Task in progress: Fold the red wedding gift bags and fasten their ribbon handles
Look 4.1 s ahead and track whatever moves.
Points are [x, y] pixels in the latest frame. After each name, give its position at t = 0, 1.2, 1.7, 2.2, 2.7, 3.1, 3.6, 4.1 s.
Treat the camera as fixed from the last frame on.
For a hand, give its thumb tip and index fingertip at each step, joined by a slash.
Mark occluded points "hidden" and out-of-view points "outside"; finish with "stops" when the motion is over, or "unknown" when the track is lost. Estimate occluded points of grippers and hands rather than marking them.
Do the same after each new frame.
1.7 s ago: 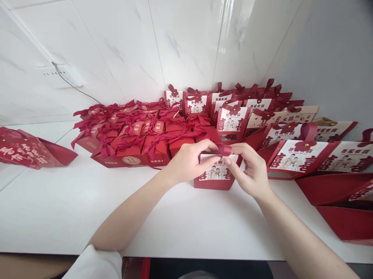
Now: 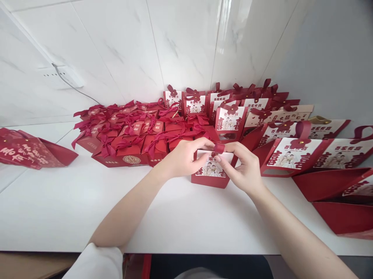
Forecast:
red wedding gift bag with white card and ribbon handle: [212, 167] [203, 163] stops
left hand: [210, 156]/[214, 152] [202, 152]/[200, 151] [202, 152]/[199, 153] [197, 151]/[196, 155] [199, 151]/[196, 156] [200, 151]/[201, 150] [201, 147]/[200, 153] [201, 150]/[202, 149]
right hand: [218, 157]/[219, 154] [200, 140]/[204, 134] [201, 134]/[200, 136] [207, 140]/[212, 147] [207, 142]/[214, 147] [207, 142]/[214, 146] [207, 150]/[212, 149] [212, 149]/[213, 149]

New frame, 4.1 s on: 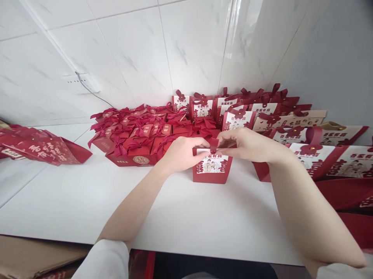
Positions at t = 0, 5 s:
left hand: [208, 152]/[209, 151] [189, 159]/[193, 162]
right hand: [219, 151]/[220, 152] [205, 147]/[210, 149]

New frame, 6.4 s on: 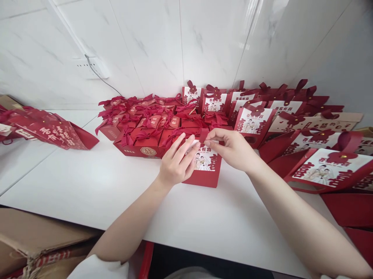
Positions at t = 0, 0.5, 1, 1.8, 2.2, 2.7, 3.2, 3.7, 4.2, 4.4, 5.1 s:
red wedding gift bag with white card and ribbon handle: [203, 162] [201, 163] [196, 166] [195, 166] [194, 167] [195, 167] [196, 170] [196, 169] [197, 171] [197, 172] [197, 165]
left hand: [192, 157]/[201, 145] [189, 154]/[193, 143] [191, 154]/[191, 155] [191, 155]/[189, 156] [188, 156]/[189, 157] [188, 154]/[189, 156] [191, 158]/[192, 159] [199, 161]/[194, 157] [201, 164]/[195, 161] [200, 164]/[198, 156] [192, 150]/[194, 148]
right hand: [206, 142]/[205, 145] [205, 143]/[205, 145] [201, 151]/[202, 154] [202, 153]/[201, 155] [201, 153]/[197, 154] [198, 153]/[198, 151] [199, 159]/[199, 159] [197, 148]/[203, 155] [195, 150]/[203, 156] [197, 149]/[201, 151] [203, 141]/[203, 143]

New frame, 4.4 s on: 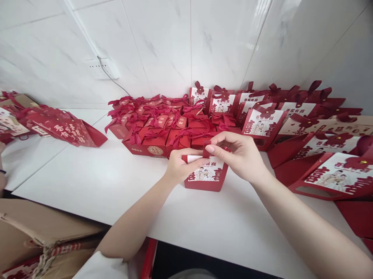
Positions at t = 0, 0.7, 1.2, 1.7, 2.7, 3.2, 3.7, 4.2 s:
red wedding gift bag with white card and ribbon handle: [206, 171] [205, 165] [207, 162] [219, 155] [177, 128] [161, 130] [169, 128] [180, 130]
left hand: [209, 163]/[206, 156] [201, 150]/[201, 148] [195, 143]/[199, 144] [206, 157]/[208, 149] [156, 133]/[164, 122] unknown
right hand: [207, 149]/[211, 150] [213, 141]/[212, 143] [214, 134]/[211, 142] [233, 120]/[224, 127] [208, 151]/[203, 145] [209, 143]/[209, 139] [208, 143]/[209, 146] [201, 159]/[203, 135]

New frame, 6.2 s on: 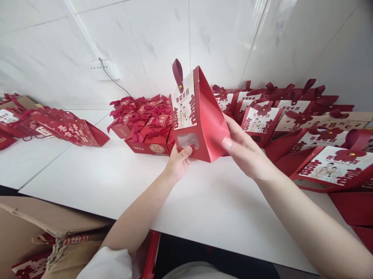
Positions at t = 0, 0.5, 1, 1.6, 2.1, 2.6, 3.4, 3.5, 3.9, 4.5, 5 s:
red wedding gift bag with white card and ribbon handle: [198, 118] [192, 117] [196, 115] [197, 124] [209, 131] [214, 132] [206, 161] [207, 161] [209, 162] [209, 162] [210, 158]
left hand: [191, 146]/[193, 138] [189, 143]/[186, 133] [182, 135]/[176, 123] [169, 137]/[181, 131] [176, 140]/[185, 132] [169, 128]/[188, 130] [202, 151]/[199, 149] [202, 151]/[200, 149] [209, 156]/[204, 151] [197, 153]/[199, 147] [194, 147]/[197, 144]
right hand: [223, 138]/[212, 110] [207, 150]/[207, 114] [213, 137]/[227, 147] [209, 151]/[227, 158] [225, 132]/[222, 118] [240, 115]/[232, 127] [220, 146]/[218, 150] [220, 146]/[218, 149] [209, 143]/[209, 147] [209, 150]/[213, 153] [213, 146]/[219, 150]

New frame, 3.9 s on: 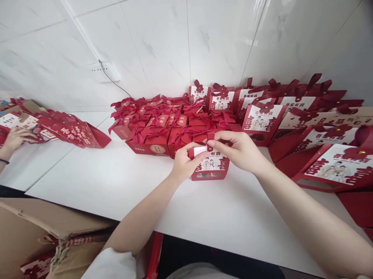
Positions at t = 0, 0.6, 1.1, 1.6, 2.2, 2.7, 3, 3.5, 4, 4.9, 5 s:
left hand: [211, 156]/[205, 151] [198, 153]/[199, 147] [195, 147]/[197, 144] [198, 144]/[198, 143] [201, 150]/[199, 142] [194, 142]/[196, 144] [194, 143]/[197, 142] [188, 141]/[195, 137] [193, 144]/[194, 143] [191, 144]/[195, 142] [193, 147]/[196, 144]
right hand: [210, 143]/[210, 148] [210, 150]/[214, 153] [214, 146]/[220, 149] [214, 144]/[217, 148] [212, 147]/[213, 148] [209, 147]/[220, 151] [211, 147]/[214, 148] [213, 147]/[211, 146] [210, 147]/[212, 148] [221, 144]/[224, 147] [223, 145]/[227, 144]

